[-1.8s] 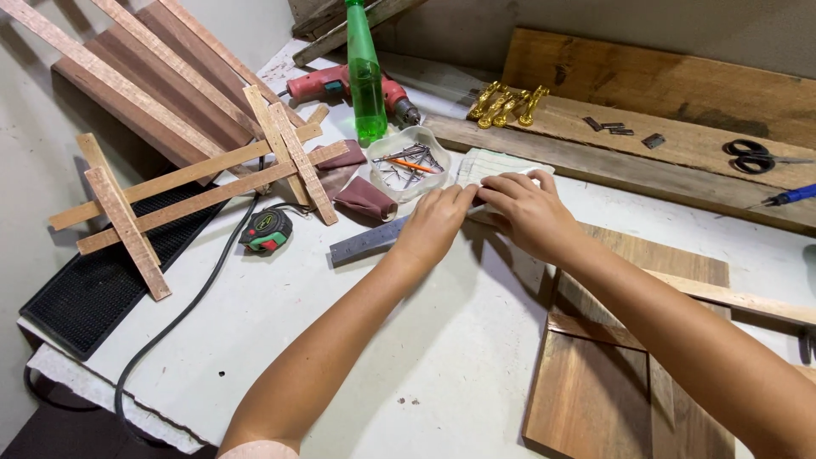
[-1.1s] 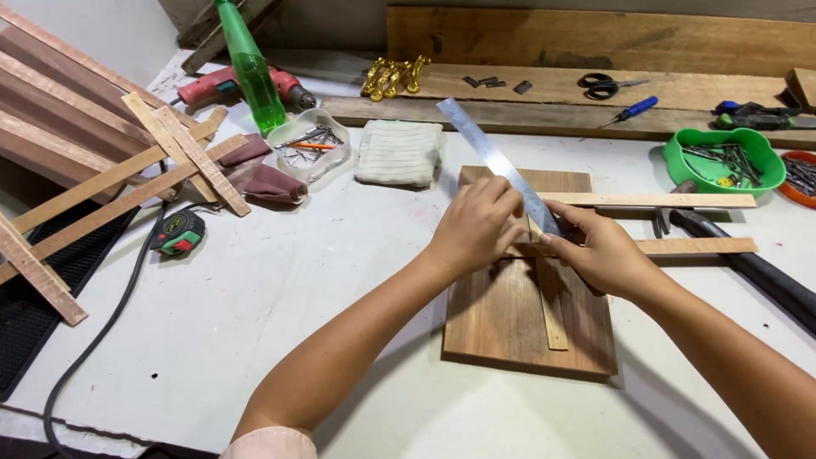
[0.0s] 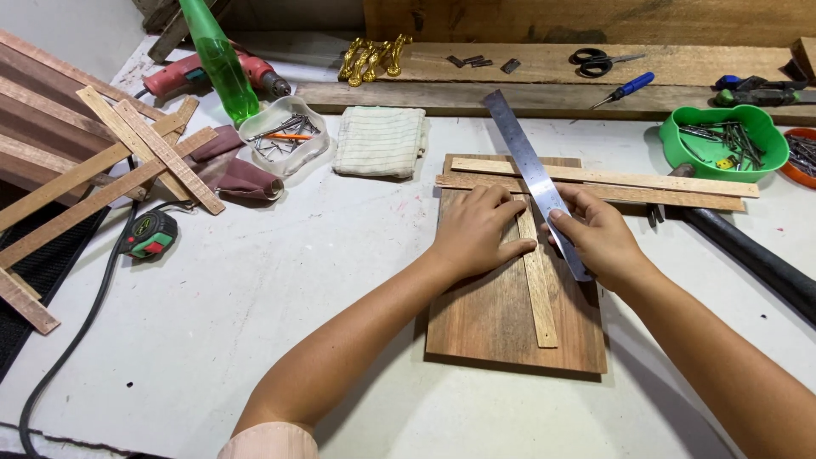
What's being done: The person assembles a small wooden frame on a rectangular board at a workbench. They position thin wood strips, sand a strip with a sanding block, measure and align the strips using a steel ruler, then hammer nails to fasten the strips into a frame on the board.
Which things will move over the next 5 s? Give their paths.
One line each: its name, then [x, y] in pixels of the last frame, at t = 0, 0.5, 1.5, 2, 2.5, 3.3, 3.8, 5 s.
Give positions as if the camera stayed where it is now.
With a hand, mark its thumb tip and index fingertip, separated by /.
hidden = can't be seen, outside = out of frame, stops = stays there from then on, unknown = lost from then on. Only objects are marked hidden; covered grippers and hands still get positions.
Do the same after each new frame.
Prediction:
steel ruler: [535, 179] [540, 187] [522, 196] [516, 190] [526, 190] [515, 204] [527, 236] [547, 298]
short wood strip: [535, 270] [537, 262] [524, 257] [515, 250] [513, 242] [510, 253] [515, 252] [519, 253]
left hand: [533, 249]/[521, 206] [527, 274]/[516, 186] [520, 261]/[501, 185] [502, 236]/[495, 192] [517, 272]/[501, 196] [507, 287]/[500, 194] [511, 286]/[504, 195] [515, 284]/[506, 193]
right hand: [552, 213]/[546, 192] [556, 222]/[558, 188] [538, 247]/[534, 203] [530, 239]/[524, 206] [538, 241]/[537, 206] [530, 264]/[526, 208] [532, 229]/[546, 223] [512, 255]/[521, 218]

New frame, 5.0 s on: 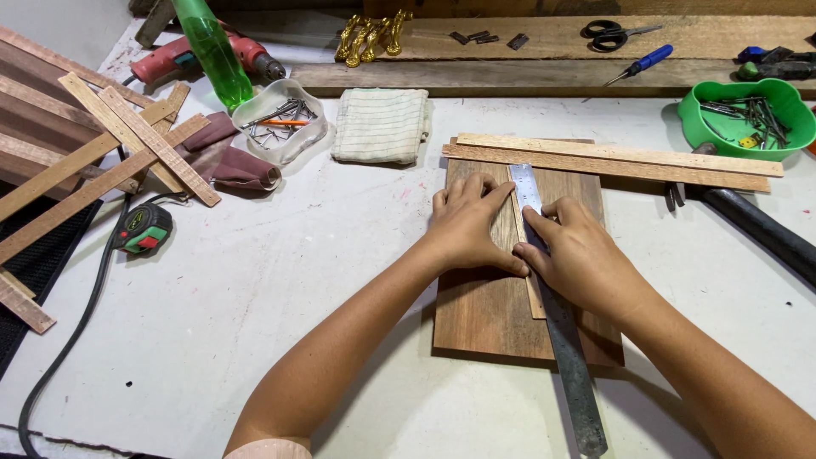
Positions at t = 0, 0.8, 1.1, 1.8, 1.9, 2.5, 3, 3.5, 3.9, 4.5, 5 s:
steel ruler: [555, 296] [612, 237] [593, 232] [594, 236] [594, 237] [595, 240] [594, 239] [599, 236] [594, 235] [596, 229] [548, 219]
short wood strip: [525, 249] [526, 236] [532, 233] [527, 216] [528, 217] [535, 220] [536, 221] [535, 221] [531, 221] [531, 234] [513, 227]
left hand: [521, 282]/[511, 185] [504, 243]/[509, 213] [484, 250]/[493, 196] [453, 241]/[463, 208] [456, 235]/[464, 207] [464, 238]/[456, 228] [462, 237]/[455, 230] [462, 239]/[457, 230] [464, 236]/[457, 223] [461, 239]/[456, 217] [455, 237]/[461, 205]
right hand: [517, 251]/[527, 212] [548, 243]/[534, 217] [567, 246]/[566, 216] [571, 251]/[569, 221] [572, 250]/[569, 221] [589, 258]/[607, 216] [612, 257]/[616, 212] [615, 253]/[619, 210] [613, 255]/[612, 218] [619, 253]/[612, 216] [551, 239]/[535, 204]

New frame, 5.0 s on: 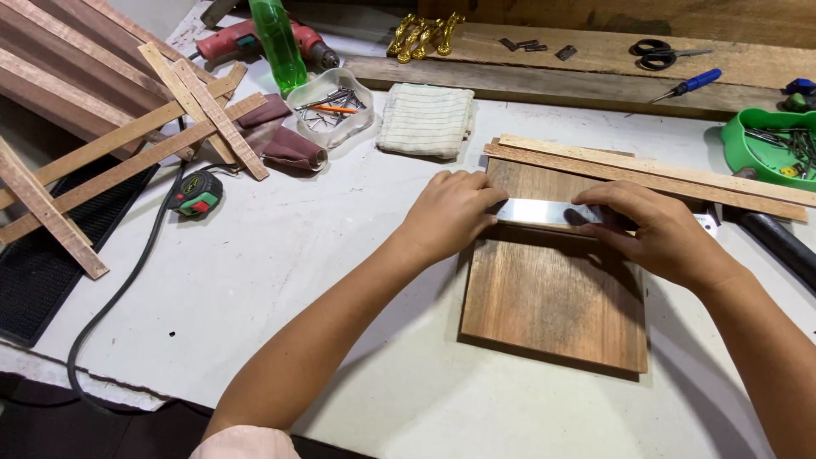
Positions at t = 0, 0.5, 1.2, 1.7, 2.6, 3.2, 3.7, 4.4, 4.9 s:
steel ruler: [589, 217] [590, 214] [625, 175] [586, 126] [576, 133] stops
short wood strip: [548, 227] [555, 231] [565, 238] [565, 238] [565, 238] [565, 238] [555, 254] [569, 242] [524, 236]
long pale wood strip: [653, 167] [653, 167] [653, 167] [653, 167] [661, 180] [680, 226] [672, 221] [651, 186] [655, 176]
long brown wood strip: [640, 180] [640, 180] [640, 180] [640, 180] [648, 197] [664, 241] [655, 236] stops
left hand: [495, 224]/[504, 195] [542, 181]/[549, 166] [547, 140]/[547, 136] [530, 145]/[522, 134] [525, 175]/[522, 162] [525, 199]/[529, 180] [511, 205]/[512, 192] [504, 176]/[501, 169] [509, 165]/[506, 153]
right hand: [591, 236]/[579, 200] [610, 237]/[601, 205] [638, 196]/[633, 174] [596, 135]/[586, 119] [588, 188]/[583, 169] [593, 249]/[591, 226] [559, 264]/[566, 246] [553, 221]/[548, 195] [521, 200]/[524, 177]

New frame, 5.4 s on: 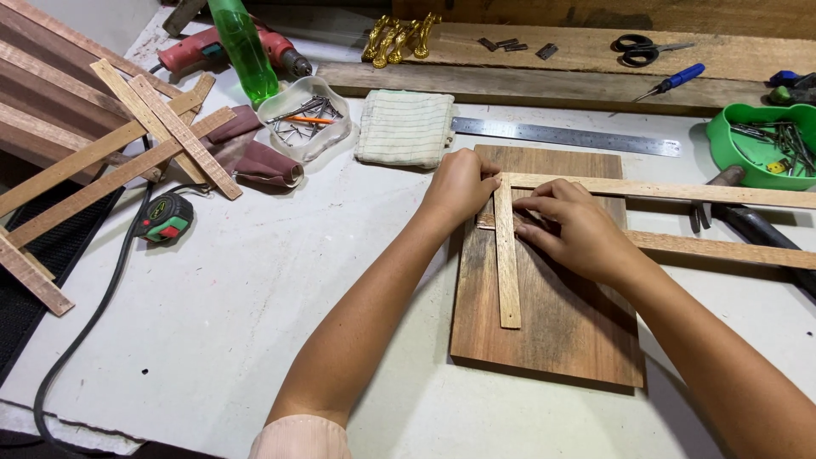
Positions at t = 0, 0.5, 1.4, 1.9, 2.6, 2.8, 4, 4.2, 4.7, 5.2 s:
short wood strip: [506, 250] [502, 236] [498, 223] [500, 219] [503, 208] [503, 213] [500, 226] [499, 226] [499, 225] [500, 218]
long pale wood strip: [655, 190] [664, 188] [668, 190] [668, 190] [668, 190] [668, 190] [660, 179] [659, 175] [655, 160] [665, 166]
long brown wood strip: [644, 241] [650, 236] [648, 238] [658, 259] [658, 274] [657, 279] [648, 283] stops
left hand: [497, 182]/[497, 169] [498, 171]/[497, 160] [504, 318]/[505, 216] [507, 315]/[504, 216] [512, 307]/[499, 219] [516, 313]/[500, 229] [527, 245]/[506, 181] [528, 249]/[504, 165] [525, 246]/[503, 172] [502, 293]/[511, 221]
right hand: [518, 230]/[516, 207] [531, 259]/[517, 240] [528, 256]/[513, 234] [533, 279]/[516, 257] [537, 290]/[522, 267] [538, 295]/[519, 261] [559, 184]/[536, 170] [561, 182]/[535, 170] [562, 180]/[533, 165] [536, 262]/[532, 244]

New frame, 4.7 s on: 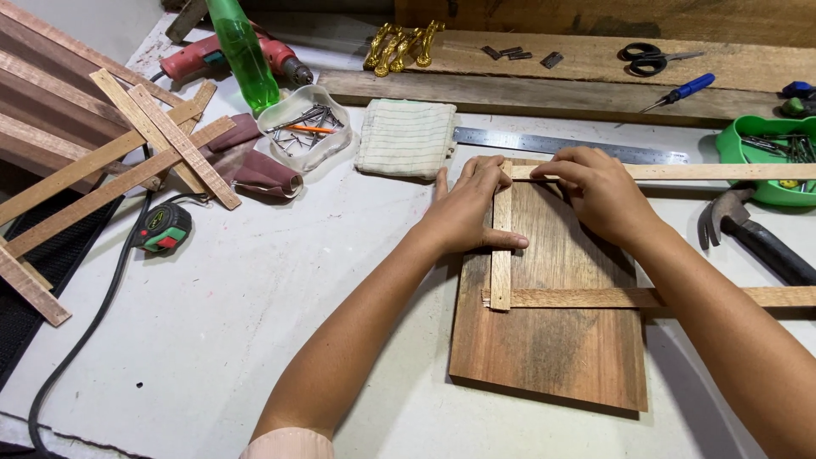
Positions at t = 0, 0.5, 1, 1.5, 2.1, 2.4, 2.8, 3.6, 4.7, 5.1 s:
long brown wood strip: [650, 297] [650, 297] [663, 299] [668, 303] [677, 312] [669, 305] [667, 311] [655, 313] stops
left hand: [527, 258]/[506, 181] [503, 307]/[513, 233] [501, 320]/[508, 267] [501, 317]/[506, 268] [498, 286]/[505, 268] [497, 286]/[503, 267] [496, 311]/[502, 270] [505, 174]/[502, 148] [501, 190]/[497, 161] [505, 189]/[501, 162]
right hand: [566, 190]/[536, 174] [537, 275]/[534, 256] [521, 310]/[510, 277] [527, 310]/[512, 283] [539, 320]/[528, 302] [526, 307]/[518, 292] [528, 307]/[516, 288] [529, 181]/[524, 162] [540, 167]/[538, 147] [532, 177]/[527, 161]

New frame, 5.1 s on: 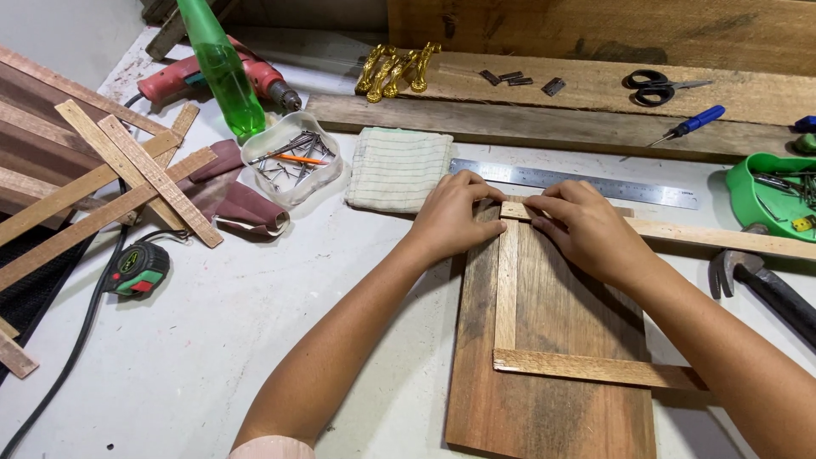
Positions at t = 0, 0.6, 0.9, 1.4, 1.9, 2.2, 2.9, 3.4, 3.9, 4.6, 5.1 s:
short wood strip: [507, 283] [508, 283] [507, 288] [507, 288] [504, 286] [506, 282] [489, 267] stops
long pale wood strip: [663, 231] [666, 217] [672, 221] [685, 230] stops
long brown wood strip: [666, 376] [666, 376] [666, 376] [692, 380] [683, 375] [683, 374] [692, 400] stops
left hand: [505, 232]/[501, 202] [506, 231]/[503, 204] [505, 228]/[502, 186] [481, 349]/[519, 319] [505, 380]/[507, 340] [508, 376]/[518, 330] [701, 352]/[732, 317] outside outside outside outside
right hand: [533, 221]/[528, 203] [537, 223]/[524, 200] [540, 230]/[538, 187] [528, 388]/[518, 349] [522, 373]/[509, 346] [523, 375]/[511, 347] [746, 348]/[752, 319] outside outside outside outside

